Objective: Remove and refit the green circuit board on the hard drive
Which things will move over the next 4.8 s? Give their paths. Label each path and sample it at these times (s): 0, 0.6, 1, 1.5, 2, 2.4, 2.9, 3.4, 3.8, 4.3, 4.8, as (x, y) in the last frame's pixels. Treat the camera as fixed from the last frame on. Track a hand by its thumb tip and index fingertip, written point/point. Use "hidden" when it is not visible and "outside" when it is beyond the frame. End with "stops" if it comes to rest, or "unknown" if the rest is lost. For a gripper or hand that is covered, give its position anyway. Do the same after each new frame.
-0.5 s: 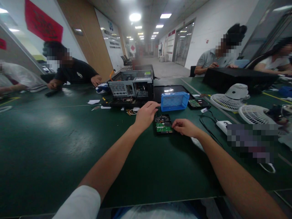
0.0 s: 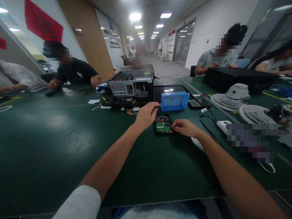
left hand: (156, 108)/(161, 105) (160, 109)/(157, 108) (160, 109)/(159, 106) (157, 107)/(160, 105) (159, 109)/(162, 105) (158, 109)/(160, 106) (162, 111)/(159, 107) (158, 109)/(161, 105) (160, 110)/(162, 105) (160, 110)/(160, 106) (156, 109)/(162, 105)

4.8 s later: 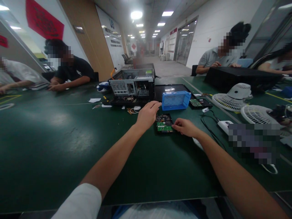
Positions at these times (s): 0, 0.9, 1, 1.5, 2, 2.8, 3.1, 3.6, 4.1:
left hand: (157, 109)/(163, 104) (162, 109)/(163, 106) (161, 109)/(163, 106) (163, 111)/(164, 105) (165, 111)/(165, 109) (160, 106)/(160, 107) (158, 106)/(160, 107) stops

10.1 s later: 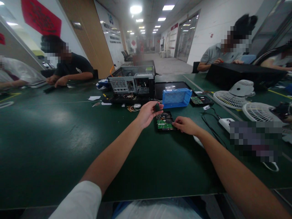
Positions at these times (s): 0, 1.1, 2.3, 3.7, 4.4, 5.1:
left hand: (157, 101)/(159, 103) (161, 102)/(159, 105) (158, 104)/(160, 102) (161, 104)/(162, 104) stops
right hand: (173, 124)/(175, 125) (173, 124)/(175, 125) (172, 123)/(175, 125) (172, 123)/(175, 125) (174, 117)/(180, 127) (178, 116)/(176, 120)

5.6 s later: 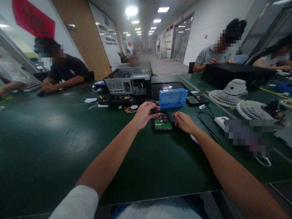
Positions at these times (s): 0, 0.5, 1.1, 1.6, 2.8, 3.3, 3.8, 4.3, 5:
small dark green-handled screwdriver: (154, 110) (153, 110) (152, 110) (153, 110) (153, 110) (147, 102) (119, 112) (113, 123) (113, 124)
left hand: (156, 104)/(155, 104) (155, 104)/(158, 104) (154, 104)/(158, 105) (154, 104)/(156, 104) (156, 104)/(158, 104) (151, 99)/(150, 98) (121, 115)/(120, 114) (119, 122)/(115, 121) (119, 125)/(115, 124)
right hand: (175, 114)/(172, 117) (170, 122)/(170, 117) stops

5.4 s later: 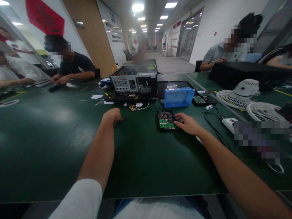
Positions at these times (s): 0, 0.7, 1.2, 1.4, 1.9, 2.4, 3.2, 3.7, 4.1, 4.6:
small dark green-handled screwdriver: (118, 120) (135, 119) (148, 118) (156, 119) (158, 120) (157, 118) (156, 116) (153, 103) (157, 105) (157, 105)
left hand: (124, 123)/(119, 121) (121, 122)/(118, 121) (148, 122)/(148, 122) (159, 123)/(158, 123) (160, 124)/(160, 123) (159, 122)/(159, 122) (158, 120)/(160, 120) (156, 107)/(159, 101) (160, 111)/(163, 103) (161, 111)/(164, 104)
right hand: (175, 122)/(175, 116) (175, 122)/(175, 116) (175, 122)/(175, 116) (175, 122)/(174, 116) (175, 122)/(174, 117) (175, 122)/(174, 117) (175, 121)/(175, 116) (169, 124)/(174, 114) stops

